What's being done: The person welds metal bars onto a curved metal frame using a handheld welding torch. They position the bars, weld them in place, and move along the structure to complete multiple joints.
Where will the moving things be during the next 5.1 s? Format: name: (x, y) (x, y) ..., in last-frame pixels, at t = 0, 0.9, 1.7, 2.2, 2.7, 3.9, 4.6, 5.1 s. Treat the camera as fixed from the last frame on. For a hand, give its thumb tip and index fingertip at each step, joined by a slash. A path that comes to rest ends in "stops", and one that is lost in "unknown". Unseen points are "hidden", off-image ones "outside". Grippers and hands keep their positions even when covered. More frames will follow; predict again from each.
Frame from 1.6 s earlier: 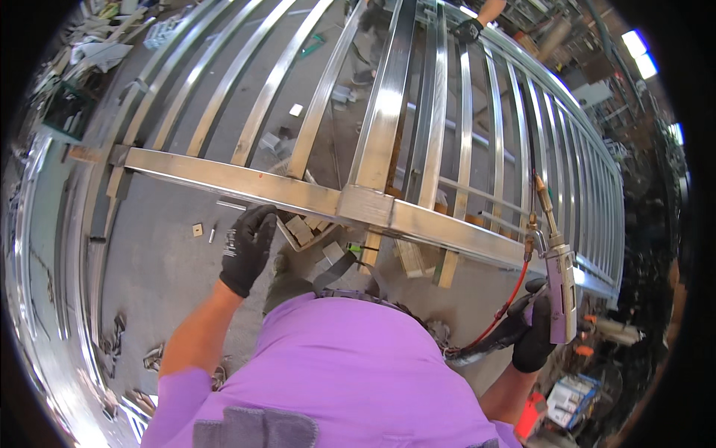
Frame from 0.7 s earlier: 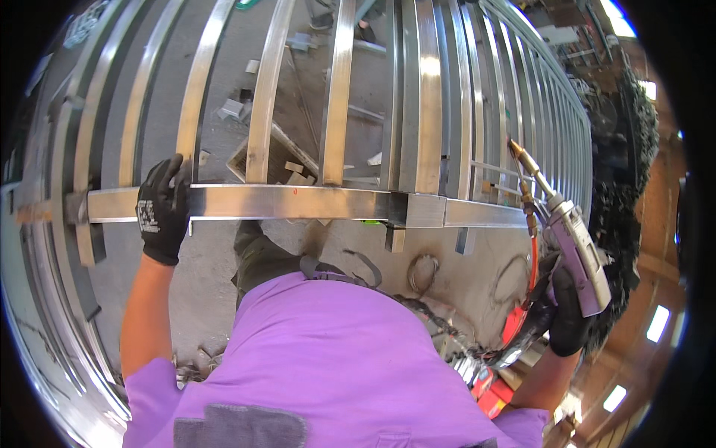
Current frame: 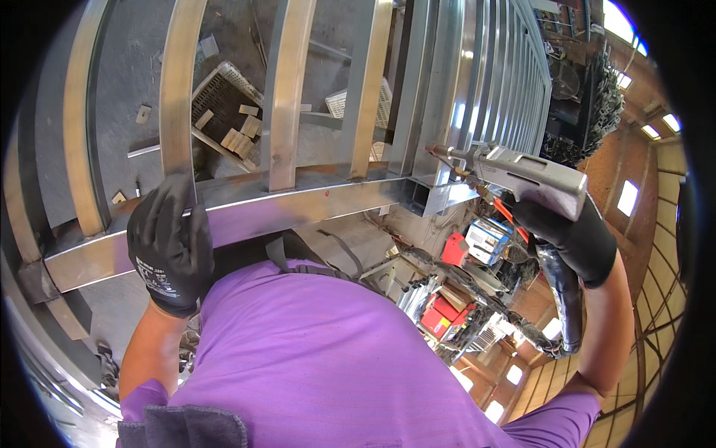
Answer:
handheld welding torch: (524, 177) (477, 167) (465, 163) (465, 163) (468, 165) (473, 168) (475, 172) (479, 174)
left hand: (191, 211)/(180, 175) (195, 219)/(191, 190) (202, 223)/(197, 192) stops
right hand: (520, 214)/(516, 182) (478, 197)/(472, 180) (467, 191)/(460, 169) (466, 189)/(460, 170) (467, 190)/(458, 170) (471, 196)/(456, 170) (473, 202)/(460, 181) (477, 203)/(465, 180)

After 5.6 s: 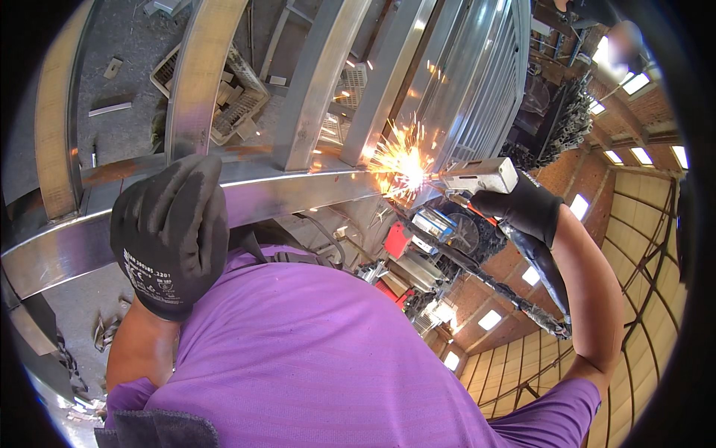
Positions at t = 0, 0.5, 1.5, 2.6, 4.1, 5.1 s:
handheld welding torch: (478, 178) (479, 179) (520, 188) (484, 191) (524, 246) (397, 310)
left hand: (206, 197)/(209, 158) (208, 195)/(209, 156) (208, 187)/(211, 152) (198, 190)/(197, 153) (194, 182)/(190, 153) (428, 226)/(439, 211)
right hand: (475, 202)/(463, 178) (476, 203)/(465, 179) (516, 214)/(510, 188) (479, 215)/(470, 188) (505, 268)/(503, 241) (380, 311)/(381, 304)

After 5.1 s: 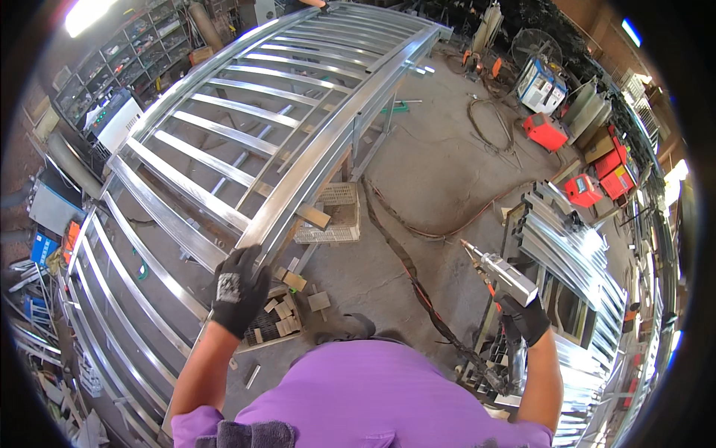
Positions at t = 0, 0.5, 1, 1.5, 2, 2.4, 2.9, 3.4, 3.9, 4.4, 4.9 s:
handheld welding torch: (506, 276) (488, 218) (513, 77) outside (345, 21) (320, 60) (319, 69) stops
large barred metal gate frame: (218, 151) (218, 151) (218, 151) (218, 151) (218, 151) (218, 151) (218, 151) (218, 151) (241, 139) (248, 139) (248, 126)
left hand: (264, 269)/(256, 248) (300, 200)/(280, 175) (308, 184)/(283, 172) (321, 186)/(293, 175) (334, 167)/(309, 160) (336, 169)/(307, 166) (335, 169)/(307, 166) (332, 164)/(308, 160) (328, 175)/(306, 169) stops
right hand: (497, 300)/(500, 285) (489, 240)/(485, 235) (516, 95)/(510, 94) outside (350, 28)/(347, 33) (321, 60)/(322, 69) (323, 66)/(327, 74) (368, 75)/(356, 66) (374, 79)/(365, 75) stops

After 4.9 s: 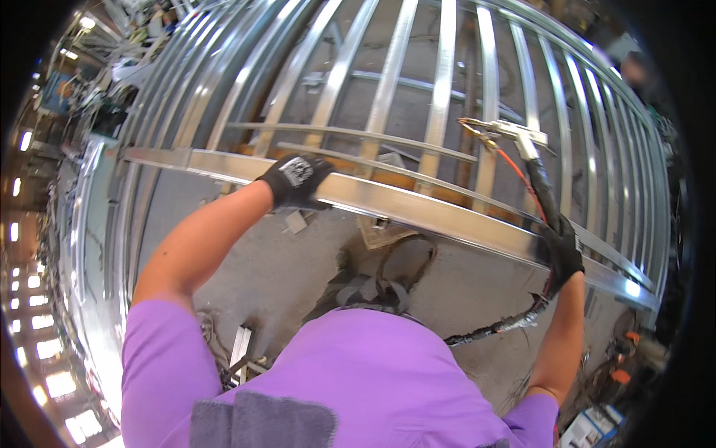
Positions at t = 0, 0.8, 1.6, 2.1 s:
large barred metal gate frame: (345, 73) (325, 78) (352, 85) (352, 85)
left hand: (327, 207)/(332, 171) (336, 203)/(340, 161) (347, 173)/(354, 145) (460, 266)/(479, 254)
right hand: (543, 226)/(547, 215) (554, 225)/(568, 211) (443, 392)/(472, 390) (387, 419)/(403, 414)

